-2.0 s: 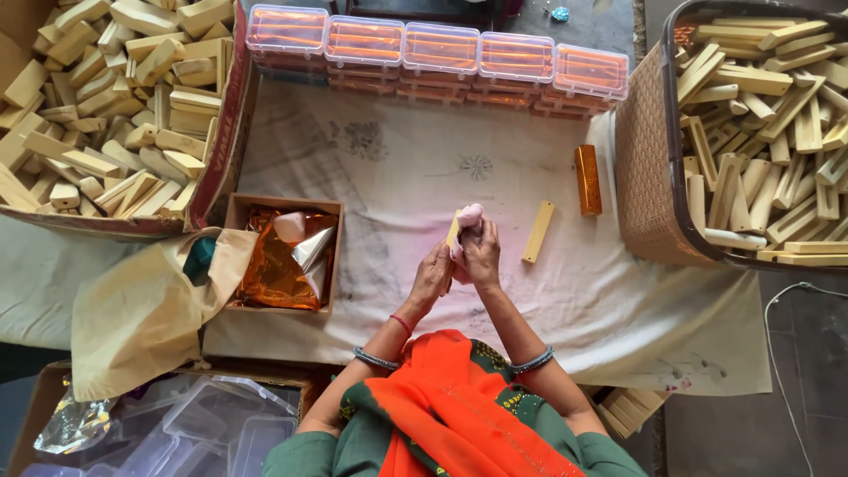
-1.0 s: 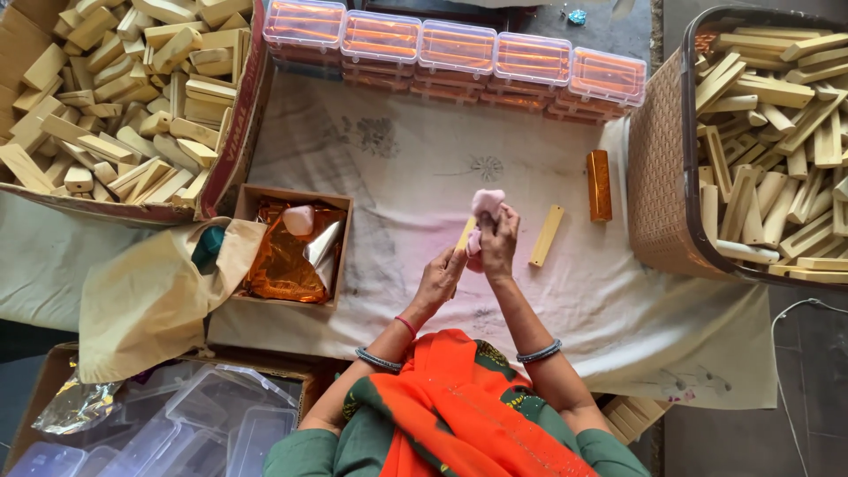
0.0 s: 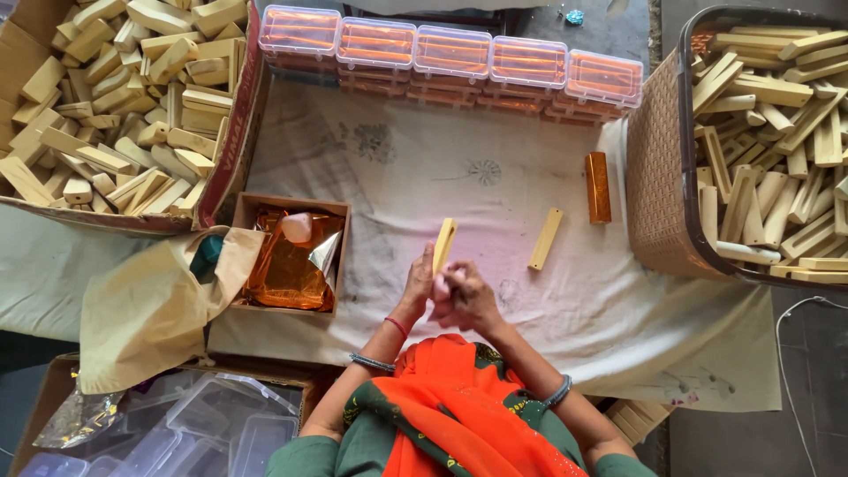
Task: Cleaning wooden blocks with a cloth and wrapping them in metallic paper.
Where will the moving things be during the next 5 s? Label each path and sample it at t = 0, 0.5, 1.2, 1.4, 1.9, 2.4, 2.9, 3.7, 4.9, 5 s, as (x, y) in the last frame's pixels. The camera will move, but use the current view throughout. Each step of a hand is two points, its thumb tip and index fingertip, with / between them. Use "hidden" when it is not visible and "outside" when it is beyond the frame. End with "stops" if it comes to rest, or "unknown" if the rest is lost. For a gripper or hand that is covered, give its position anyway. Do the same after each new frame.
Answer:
slotted wooden block: (441, 249) (455, 241) (426, 238) (428, 223) (449, 249) (440, 258) (413, 229) (425, 242) (434, 233) (425, 231)
pink cloth: (445, 289) (447, 265) (431, 257) (472, 234) (453, 208) (444, 212) (496, 192) (464, 237) (431, 235) (427, 250)
left hand: (427, 244)/(448, 252) (449, 250)/(460, 250) (417, 238)/(433, 241) (418, 222)/(429, 222) (454, 246)/(460, 236) (435, 234)/(454, 236) (401, 223)/(419, 233) (406, 232)/(429, 247) (422, 228)/(444, 236) (407, 228)/(435, 239)
right hand: (454, 284)/(443, 271) (457, 266)/(457, 245) (443, 277)/(435, 266) (477, 262)/(470, 246) (466, 191)/(457, 190) (445, 246)/(445, 228) (501, 204)/(507, 178) (471, 247)/(463, 227) (441, 251)/(438, 229) (432, 267)/(428, 244)

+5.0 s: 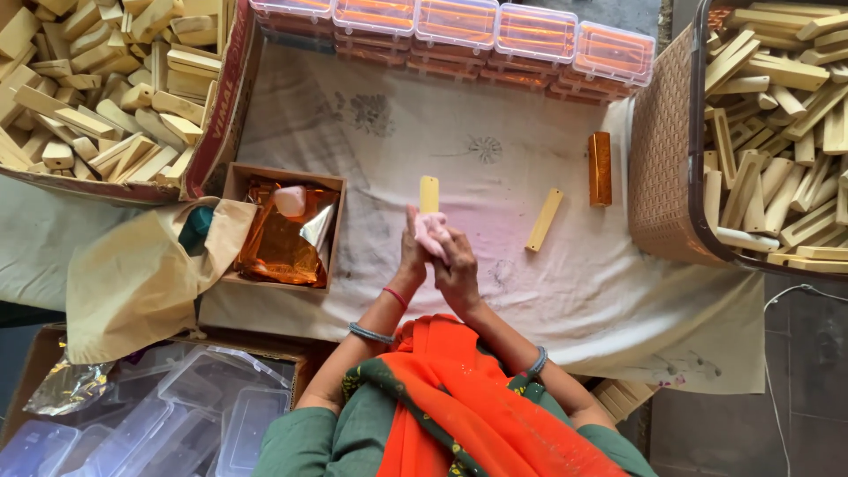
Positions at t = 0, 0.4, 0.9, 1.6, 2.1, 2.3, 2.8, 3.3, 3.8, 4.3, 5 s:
slotted wooden block: (429, 212) (425, 203) (449, 218) (440, 223) (446, 226) (439, 208) (435, 210) (436, 218) (436, 218) (458, 228) (448, 235)
pink cloth: (432, 235) (449, 240) (483, 179) (462, 207) (464, 214) (442, 239) (426, 230) (436, 196) (439, 221) (480, 202) (471, 218)
left hand: (410, 208)/(439, 222) (411, 196)/(426, 206) (456, 224)/(461, 221) (432, 210)/(444, 232) (439, 212)/(452, 231) (431, 203)/(445, 217) (405, 202)/(440, 202) (426, 209)/(444, 222) (427, 212)/(443, 214) (451, 231)/(458, 237) (446, 221)/(452, 217)
right hand: (436, 252)/(433, 229) (458, 262)/(457, 238) (479, 182)/(479, 166) (460, 217)/(452, 208) (451, 224)/(455, 214) (459, 244)/(443, 233) (423, 242)/(422, 225) (443, 205)/(445, 186) (442, 230)/(442, 207) (480, 190)/(477, 180) (464, 217)/(469, 199)

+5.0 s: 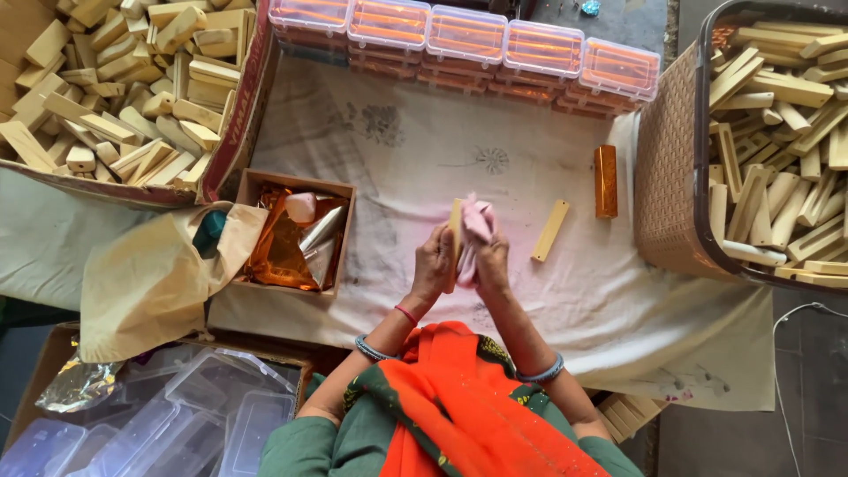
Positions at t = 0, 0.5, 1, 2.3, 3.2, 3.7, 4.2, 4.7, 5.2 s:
slotted wooden block: (453, 244) (444, 250) (430, 252) (444, 241) (444, 253) (430, 228) (465, 259) (463, 248) (452, 263)
pink cloth: (476, 228) (469, 249) (439, 278) (447, 228) (469, 237) (442, 263) (489, 214) (479, 251) (477, 246)
left hand: (451, 230)/(458, 227) (441, 229)/(445, 223) (429, 232)/(439, 245) (425, 211)/(456, 229) (450, 235)/(457, 255) (415, 208)/(433, 210) (474, 241)/(483, 242) (460, 218)/(470, 226) (460, 234)/(472, 237)
right hand: (469, 227)/(474, 209) (466, 244)/(464, 231) (455, 286)/(437, 268) (440, 235)/(447, 210) (475, 246)/(467, 228) (444, 279)/(445, 253) (485, 209)/(480, 211) (482, 262)/(483, 234) (473, 254)/(474, 234)

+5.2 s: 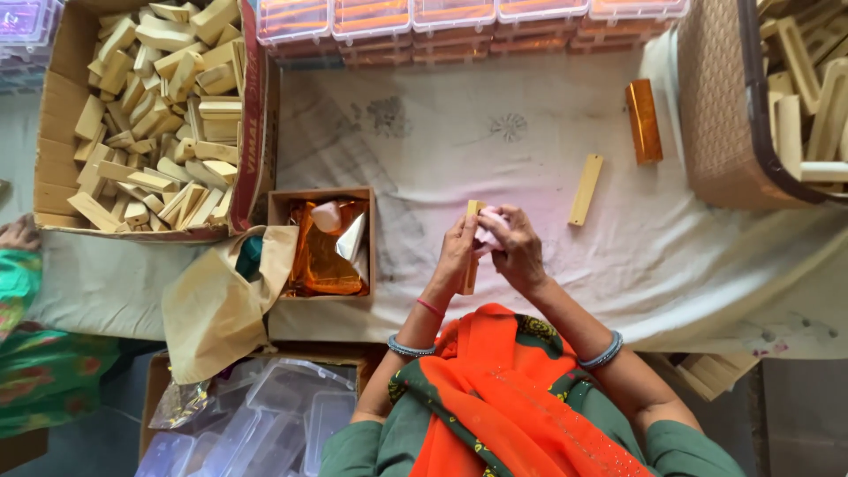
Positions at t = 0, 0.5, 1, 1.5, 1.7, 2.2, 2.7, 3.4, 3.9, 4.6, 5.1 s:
slotted wooden block: (470, 246) (436, 212) (468, 233) (427, 188) (435, 198) (453, 234) (431, 209) (435, 235) (436, 225) (453, 226) (479, 189)
pink cloth: (489, 228) (470, 263) (465, 168) (446, 249) (461, 243) (466, 171) (444, 246) (455, 223) (454, 249) (473, 224) (572, 211)
left hand: (473, 215)/(488, 215) (421, 188)/(436, 191) (458, 196)/(479, 194) (420, 185)/(441, 188) (425, 186)/(447, 195) (459, 212)/(471, 225) (416, 199)/(438, 198) (434, 204)/(452, 206) (418, 190)/(443, 183) (438, 196)/(458, 196) (478, 179)/(471, 157)
right hand: (487, 236)/(483, 216) (479, 272)/(465, 252) (452, 179)/(462, 152) (453, 256)/(444, 227) (452, 253)/(453, 222) (451, 169)/(457, 167) (449, 263)/(442, 227) (455, 237)/(441, 216) (451, 266)/(445, 235) (475, 221)/(473, 218) (569, 204)/(583, 213)

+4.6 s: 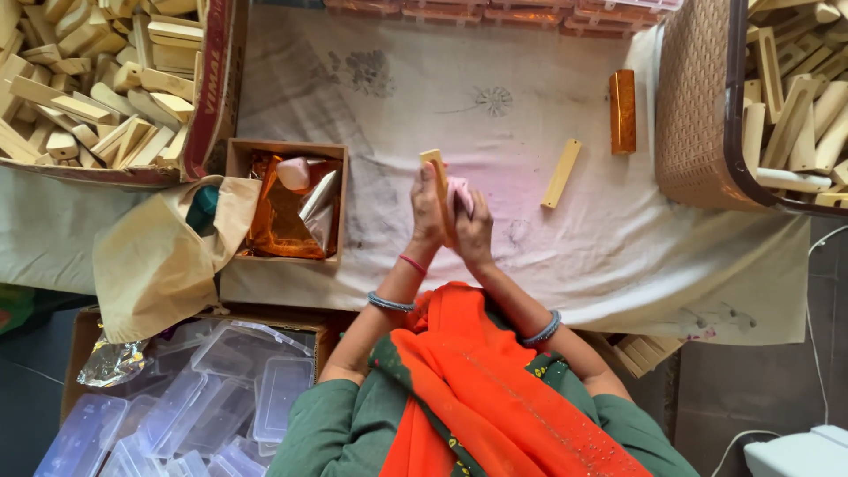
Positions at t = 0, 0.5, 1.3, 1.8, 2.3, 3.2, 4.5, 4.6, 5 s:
slotted wooden block: (440, 199) (460, 163) (439, 158) stops
slotted wooden block: (560, 174) (560, 174) (504, 182) (501, 187) (503, 188) (496, 200) (505, 169) (501, 168) (489, 165)
pink cloth: (458, 197) (554, 190) (543, 185) (515, 159) (521, 164) (507, 153) (543, 135) (540, 131) (487, 189)
left hand: (424, 166)/(444, 168) (459, 152)/(453, 128) (487, 190)/(501, 186) (488, 194)/(497, 190) (491, 196)/(497, 190) (485, 190)/(495, 205) (484, 176)/(513, 197) (477, 175)/(508, 192) (459, 175)/(489, 188)
right hand: (461, 195)/(459, 191) (551, 184)/(563, 194) (532, 185)/(537, 178) (509, 163)/(512, 148) (512, 178)/(511, 168) (498, 177)/(496, 163) (554, 118)/(545, 115) (551, 125)/(550, 117) (482, 206)/(483, 184)

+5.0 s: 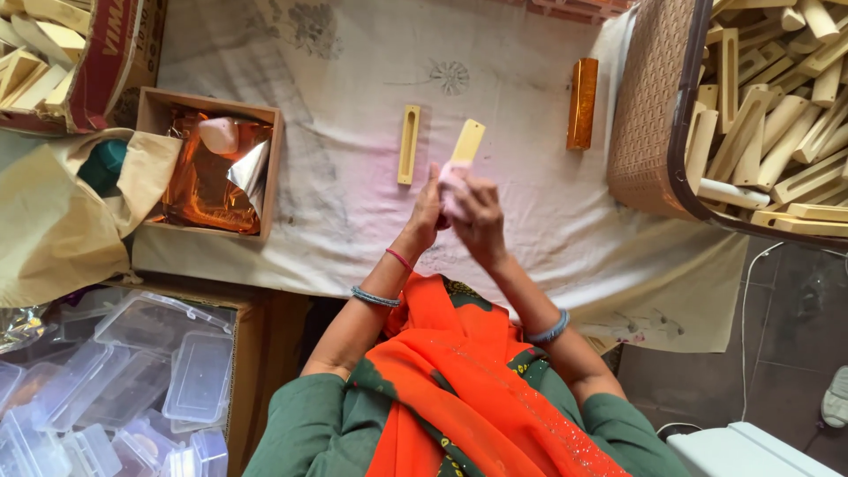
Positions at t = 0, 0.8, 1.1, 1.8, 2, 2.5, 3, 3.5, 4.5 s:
slotted wooden block: (408, 144) (408, 144) (408, 144) (408, 144) (408, 144) (408, 144) (408, 144) (408, 144) (428, 182)
slotted wooden block: (460, 164) (459, 167) (463, 196) (448, 180) (452, 184) (445, 191) (454, 195) (476, 205) (461, 176)
pink cloth: (454, 189) (456, 180) (480, 156) (452, 198) (475, 158) (489, 157) (483, 183) (562, 196) (562, 196)
left hand: (428, 167)/(457, 185) (444, 183)/(455, 191) (449, 183)/(463, 213) (432, 173)/(452, 192) (439, 175)/(451, 206) (433, 177)/(456, 195) (437, 177)/(454, 203) (461, 188)/(483, 224) (390, 192)/(382, 164)
right hand: (447, 205)/(451, 183) (443, 191)/(449, 169) (474, 144)/(472, 135) (448, 210)/(447, 194) (469, 175)/(465, 157) (471, 175)/(463, 178) (475, 187)/(469, 187) (487, 221)/(477, 191) (475, 191)/(477, 171)

